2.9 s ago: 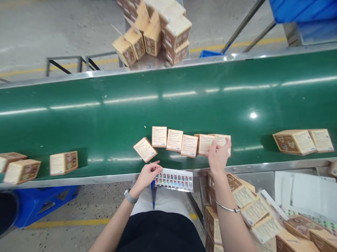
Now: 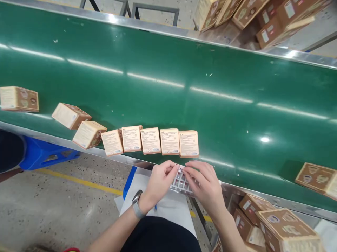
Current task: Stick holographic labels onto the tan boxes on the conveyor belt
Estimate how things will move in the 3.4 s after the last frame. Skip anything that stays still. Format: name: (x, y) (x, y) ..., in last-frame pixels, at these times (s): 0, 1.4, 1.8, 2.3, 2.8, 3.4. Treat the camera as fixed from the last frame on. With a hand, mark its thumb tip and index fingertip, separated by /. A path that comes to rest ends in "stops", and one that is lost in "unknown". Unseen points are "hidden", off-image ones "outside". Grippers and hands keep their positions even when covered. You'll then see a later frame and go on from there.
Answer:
holographic label sheet: (181, 181) (193, 194) (182, 189) (180, 181) (177, 181) (188, 205)
left hand: (179, 165)/(177, 175) (183, 165)/(185, 175) (175, 169)/(183, 169) (168, 166)/(172, 171) (165, 166)/(170, 171) (168, 176)/(165, 181)
right hand: (188, 171)/(183, 172) (196, 156)/(193, 153) (181, 167)/(176, 164) (195, 148)/(196, 152) (197, 142)/(201, 146) (224, 194)/(217, 170)

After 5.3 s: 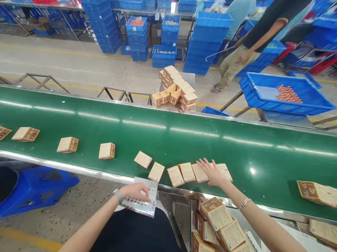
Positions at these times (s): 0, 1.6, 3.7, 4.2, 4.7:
holographic label sheet: (141, 199) (157, 176) hidden hidden (95, 208)
tan box: (212, 172) (234, 175) hidden hidden hidden
tan box: (200, 172) (190, 162) stops
tan box: (187, 172) (196, 176) hidden hidden hidden
tan box: (175, 176) (184, 177) hidden hidden hidden
tan box: (143, 160) (162, 160) hidden hidden hidden
left hand: (152, 202)/(147, 201) (163, 166)/(161, 170) unknown
right hand: (206, 183)/(196, 163) (180, 181)/(181, 165) unknown

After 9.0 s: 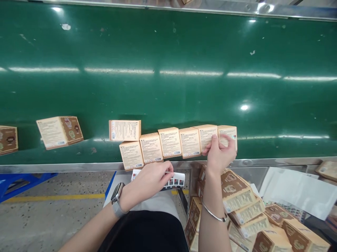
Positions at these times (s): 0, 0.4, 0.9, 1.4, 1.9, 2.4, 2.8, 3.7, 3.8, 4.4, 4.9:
holographic label sheet: (174, 180) (150, 190) (122, 205) (140, 182) (165, 191) (150, 173) (113, 215) (47, 203) (9, 236) outside (116, 208)
tan box: (190, 142) (190, 142) (190, 142) (230, 143) (233, 139) (215, 127) (182, 128) (140, 141) (136, 140) (259, 139) (259, 139)
tan box: (125, 130) (125, 130) (125, 158) (142, 155) (166, 164) (102, 122) stops
left hand: (171, 171)/(171, 178) (155, 185)/(156, 189) (129, 185)/(127, 188) (146, 167)/(145, 169) (172, 176)/(169, 177) (152, 163)/(155, 167) (117, 197)/(116, 202) (12, 191)/(30, 190) outside/(15, 213) (41, 244)/(43, 241) (129, 190)/(125, 200)
right hand: (215, 133)/(222, 133) (161, 133)/(167, 116) (128, 156)/(119, 157) (224, 153)/(221, 129) (235, 148)/(227, 126) (214, 136)/(211, 114) (182, 139)/(176, 117) (128, 160)/(127, 134) (123, 158)/(125, 132) (43, 242)/(52, 219) (138, 194)/(127, 194)

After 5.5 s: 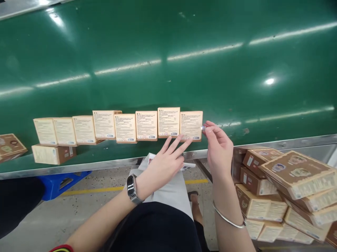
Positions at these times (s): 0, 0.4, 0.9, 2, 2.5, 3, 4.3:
holographic label sheet: (182, 167) (189, 157) (212, 156) (236, 146) (236, 149) (237, 151) (230, 162)
left hand: (182, 162)/(177, 166) (187, 152)/(184, 154) (211, 150)/(204, 154) (227, 132)/(229, 140) (221, 141)/(223, 148) (222, 142)/(225, 149) (236, 139)/(230, 151)
right hand: (206, 128)/(204, 132) (212, 120)/(211, 123) (238, 114)/(250, 108) (269, 132)/(263, 135) (270, 97)/(261, 103) (276, 91)/(271, 98) (280, 139)/(273, 144)

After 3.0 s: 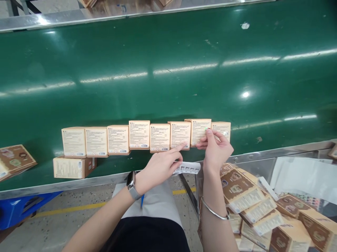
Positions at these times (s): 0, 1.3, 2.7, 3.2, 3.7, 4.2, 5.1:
holographic label sheet: (186, 168) (166, 178) (189, 169) (191, 171) (236, 177) (169, 197) (59, 230)
tan box: (74, 167) (74, 167) (74, 167) (74, 167) (74, 167) (74, 167) (145, 120)
left hand: (178, 161)/(179, 167) (173, 163)/(170, 171) (187, 158)/(185, 165) (192, 157)/(187, 164) (216, 163)/(211, 173) unknown
right hand: (208, 129)/(208, 131) (188, 165)/(182, 168) (243, 115)/(243, 121) (256, 114)/(251, 121) (275, 104)/(270, 109) (195, 147)/(198, 146) (127, 118)/(132, 105)

